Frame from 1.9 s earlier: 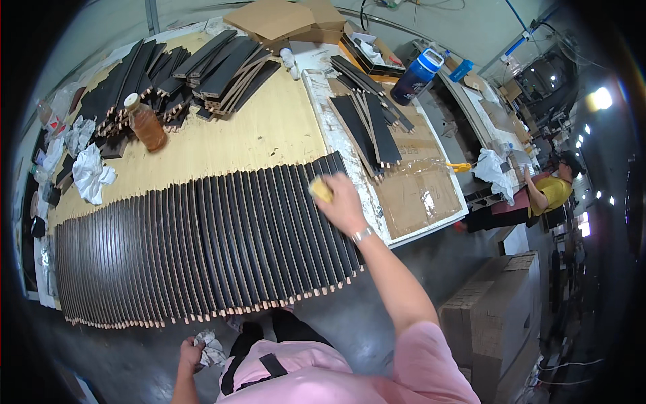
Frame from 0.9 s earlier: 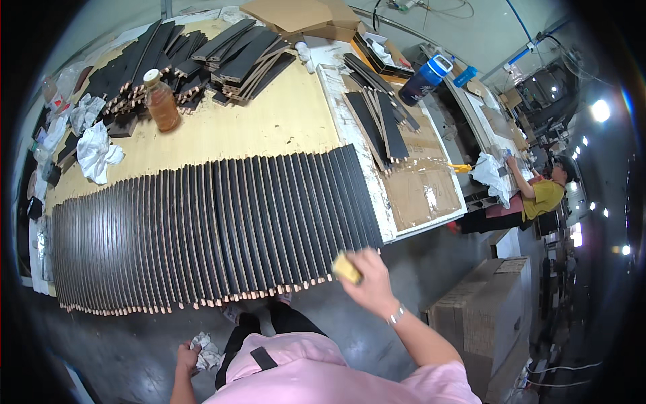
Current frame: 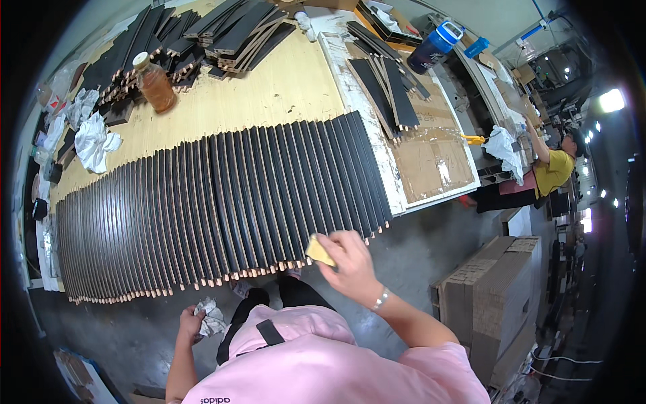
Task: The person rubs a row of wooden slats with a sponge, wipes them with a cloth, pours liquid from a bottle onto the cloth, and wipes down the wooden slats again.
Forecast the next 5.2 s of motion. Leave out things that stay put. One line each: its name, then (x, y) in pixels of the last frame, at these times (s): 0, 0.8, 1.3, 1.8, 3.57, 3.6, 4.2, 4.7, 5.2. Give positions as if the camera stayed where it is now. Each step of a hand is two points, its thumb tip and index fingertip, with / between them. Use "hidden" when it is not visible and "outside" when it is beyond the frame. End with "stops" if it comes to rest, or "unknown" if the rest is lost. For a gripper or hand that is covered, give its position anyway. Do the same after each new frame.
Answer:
yellow sanding sponge: (320, 250) (369, 247) (381, 239) (341, 126) (337, 244) (335, 234) (305, 218) (278, 190) (268, 109)
stained white cloth: (210, 317) (213, 313) (219, 312) (223, 320) (226, 318) (227, 319) (227, 334) (228, 334) (235, 347)
left hand: (204, 311)/(203, 310) (207, 307)/(205, 304) (211, 303)/(209, 298) (216, 317)/(214, 315) (220, 314)/(219, 312) (220, 316)/(219, 313) (219, 330)/(219, 329) (220, 332)/(219, 331) (227, 344)/(224, 343)
right hand: (321, 263)/(317, 238) (369, 250)/(373, 229) (381, 250)/(384, 230) (340, 133)/(338, 119) (337, 247)/(330, 228) (337, 245)/(331, 224) (307, 228)/(302, 209) (281, 203)/(274, 184) (264, 118)/(267, 103)

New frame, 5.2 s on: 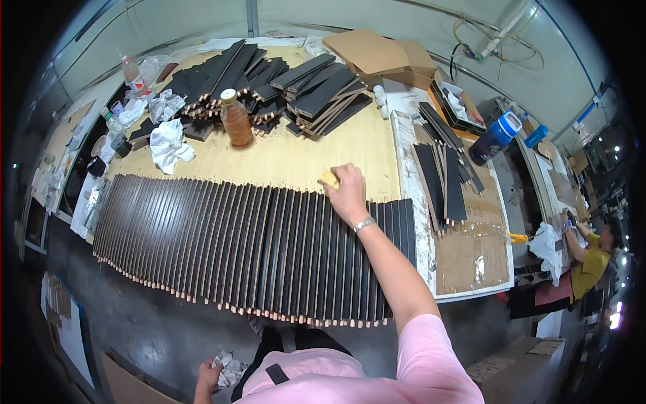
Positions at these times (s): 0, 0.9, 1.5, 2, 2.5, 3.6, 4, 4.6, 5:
yellow sanding sponge: (330, 179) (297, 254) (303, 210) (283, 312) (181, 303) hidden hidden (93, 187) (93, 187)
stained white cloth: (228, 370) (238, 363) (235, 366) (228, 367) (182, 383) (111, 336) (78, 294) (80, 294) (72, 242)
left hand: (221, 364)/(220, 362) (231, 361)/(229, 358) (230, 363)/(229, 361) (220, 369)/(218, 368) (175, 378)/(174, 376) (106, 336)/(110, 339) (75, 297)/(76, 297) (78, 296)/(83, 283) (68, 244)/(72, 230)
right hand: (325, 186)/(331, 173) (297, 264)/(295, 246) (298, 221)/(304, 206) (284, 326)/(279, 307) (184, 316)/(179, 303) (117, 166)/(121, 163) (78, 209)/(80, 207) (79, 301)/(81, 300) (89, 302)/(89, 295)

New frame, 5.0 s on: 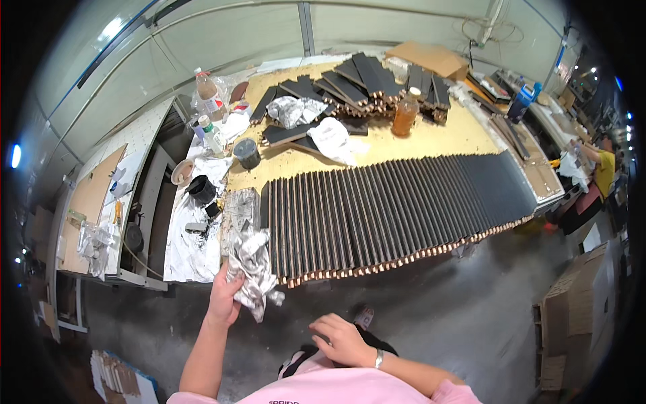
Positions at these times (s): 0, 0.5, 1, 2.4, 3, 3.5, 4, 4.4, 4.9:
stained white cloth: (253, 269) (186, 235) (188, 203) (283, 243) (285, 198) (307, 298) (319, 230) (324, 186) (342, 167)
left hand: (244, 274)/(243, 253) (166, 237)/(170, 225) (179, 211)/(181, 192) (263, 241)/(280, 232) (279, 221)/(289, 210) (295, 273)/(312, 267) (312, 215)/(324, 206) (314, 172)/(321, 159) (339, 178)/(348, 165)
right hand: (314, 339)/(311, 329) (248, 281)/(242, 256) (233, 261)/(233, 240) (270, 275)/(290, 282) (270, 275)/(289, 281) (271, 280)/(293, 278) (262, 278)/(284, 283) (341, 267)/(374, 266) (345, 255)/(369, 252)

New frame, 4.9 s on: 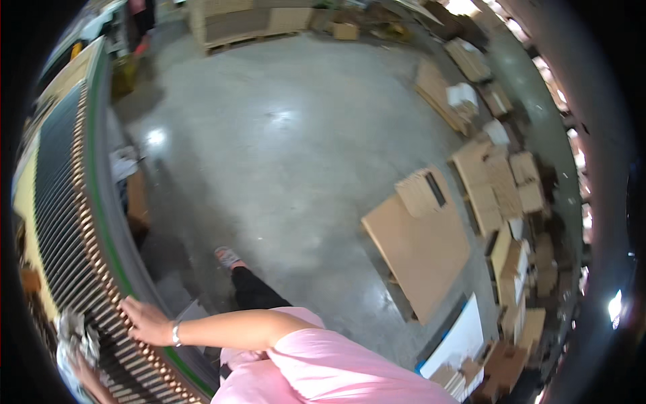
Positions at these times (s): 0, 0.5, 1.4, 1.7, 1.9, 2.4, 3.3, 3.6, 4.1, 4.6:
stained white cloth: (77, 338) (85, 325) (132, 248) (93, 260) (95, 328) (115, 380) (136, 394) (139, 390) (139, 391) (107, 397)
left hand: (86, 341)/(73, 332) (92, 336)/(88, 330) (137, 275)/(127, 254) (107, 282)/(98, 269) (88, 349)/(71, 333) (131, 390)/(106, 376) outside/(149, 400) outside/(155, 400) outside/(143, 403) (114, 402)/(106, 398)
right hand: (134, 326)/(122, 299) (139, 321)/(129, 293) (153, 316)/(139, 295) (148, 325)/(139, 299) (149, 314)/(137, 291) (204, 391)/(186, 364) (195, 391)/(198, 383) (201, 388)/(197, 379) (197, 394)/(197, 385) (196, 394)/(197, 387)

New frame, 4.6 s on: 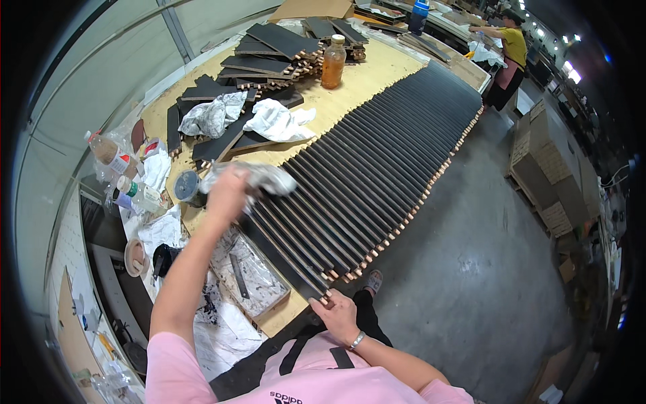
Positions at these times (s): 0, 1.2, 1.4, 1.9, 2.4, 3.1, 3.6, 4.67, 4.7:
stained white cloth: (254, 182) (268, 181) (387, 259) (402, 236) (364, 162) (423, 189) (346, 119) (411, 104) (401, 97)
left hand: (250, 190)/(253, 180) (264, 170)/(258, 150) (375, 280)/(389, 261) (383, 228)/(392, 200) (350, 157)/(344, 132) (408, 179)/(400, 163) (342, 125)/(335, 114) (434, 148)/(433, 142) (427, 141)/(426, 136)
right hand: (311, 302)/(319, 302) (319, 298)/(347, 288) (326, 299)/(347, 277) (329, 293)/(348, 278) (372, 288)/(380, 285) (417, 207)/(431, 189) (416, 206)/(426, 192) (414, 209)/(423, 193) (412, 208)/(421, 193)

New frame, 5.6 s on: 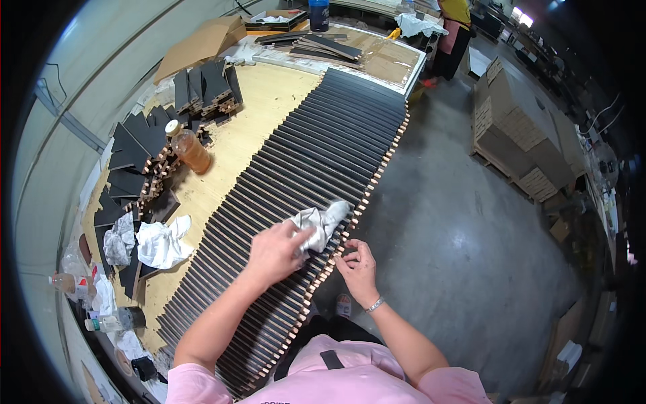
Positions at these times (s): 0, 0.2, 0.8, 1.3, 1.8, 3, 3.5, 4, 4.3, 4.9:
stained white cloth: (318, 226) (256, 192) (390, 263) (307, 182) (327, 168) (405, 172) (410, 165) (275, 121) (309, 136) (321, 110)
left hand: (289, 238)/(292, 213) (247, 206)/(243, 188) (374, 269)/(389, 251) (302, 206)/(294, 184) (308, 184)/(313, 162) (395, 194)/(401, 176) (394, 158)/(392, 138) (264, 137)/(266, 121) (294, 152)/(295, 142) (312, 127)/(314, 114)
right hand: (333, 262)/(347, 239) (330, 256)/(348, 226) (345, 263)/(352, 242) (345, 226)/(359, 202) (351, 225)/(365, 208) (347, 231)/(357, 208) (354, 228)/(363, 216) (368, 183)/(379, 164) (373, 184)/(385, 164) (372, 186)/(385, 167)

